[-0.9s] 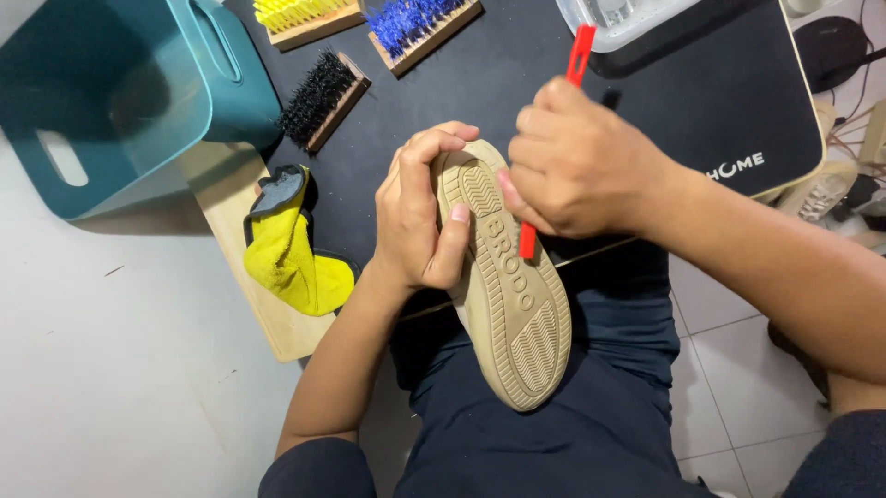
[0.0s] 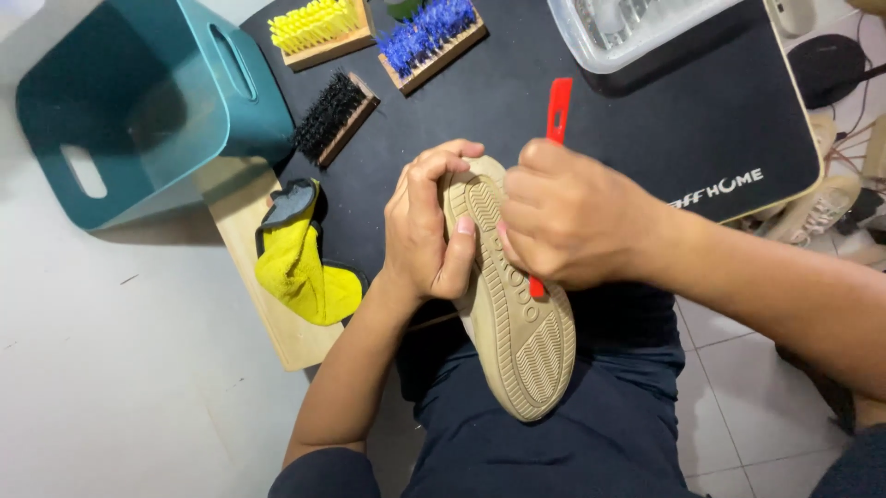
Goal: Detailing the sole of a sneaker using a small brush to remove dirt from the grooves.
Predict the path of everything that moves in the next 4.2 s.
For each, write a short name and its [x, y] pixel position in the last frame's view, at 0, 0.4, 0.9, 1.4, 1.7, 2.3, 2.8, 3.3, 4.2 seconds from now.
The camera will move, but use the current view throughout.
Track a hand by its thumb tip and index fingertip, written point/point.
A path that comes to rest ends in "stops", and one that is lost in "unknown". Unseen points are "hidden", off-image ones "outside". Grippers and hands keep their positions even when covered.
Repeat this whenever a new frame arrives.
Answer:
small red-handled brush: [550, 188] [565, 171] [554, 200] [530, 276] [543, 257] [560, 193] [528, 274] [540, 183] [524, 269]
left hand: [466, 215]/[462, 171] [465, 219]/[461, 175] [461, 228]/[461, 181] [462, 229]/[459, 185] [461, 230]/[459, 185] [466, 226]/[461, 184] [464, 230]/[461, 190] stops
right hand: [488, 217]/[542, 234] [495, 195]/[547, 218] [499, 228]/[537, 234] [479, 315]/[512, 309] [480, 285]/[529, 301] [492, 214]/[545, 235] [483, 320]/[513, 309] [486, 231]/[520, 226] [484, 310]/[511, 308]

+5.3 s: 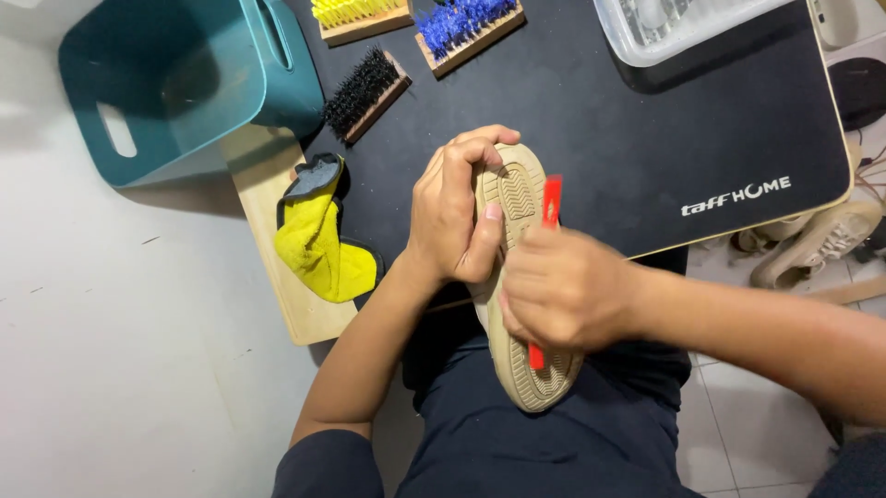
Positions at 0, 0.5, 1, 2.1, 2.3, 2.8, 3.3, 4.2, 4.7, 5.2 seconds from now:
small red-handled brush: [545, 273] [574, 143] [556, 197] [576, 164] [559, 212] [580, 187] [569, 267] [630, 290] [631, 287] [632, 300]
left hand: [494, 207]/[496, 168] [498, 200]/[497, 163] [486, 208]/[487, 162] [489, 226]/[492, 169] [494, 228]/[496, 172] [499, 220]/[494, 169] [501, 218]/[494, 172] [506, 208]/[497, 160] [510, 205]/[498, 165] [511, 203]/[499, 164]
right hand: [503, 305]/[526, 302] [511, 166]/[557, 192] [504, 230]/[546, 241] [525, 187]/[557, 207] [521, 236]/[544, 248] [526, 210]/[556, 226] [526, 291]/[548, 303] [591, 267]/[596, 304] [601, 264]/[610, 307] [600, 274]/[610, 319]

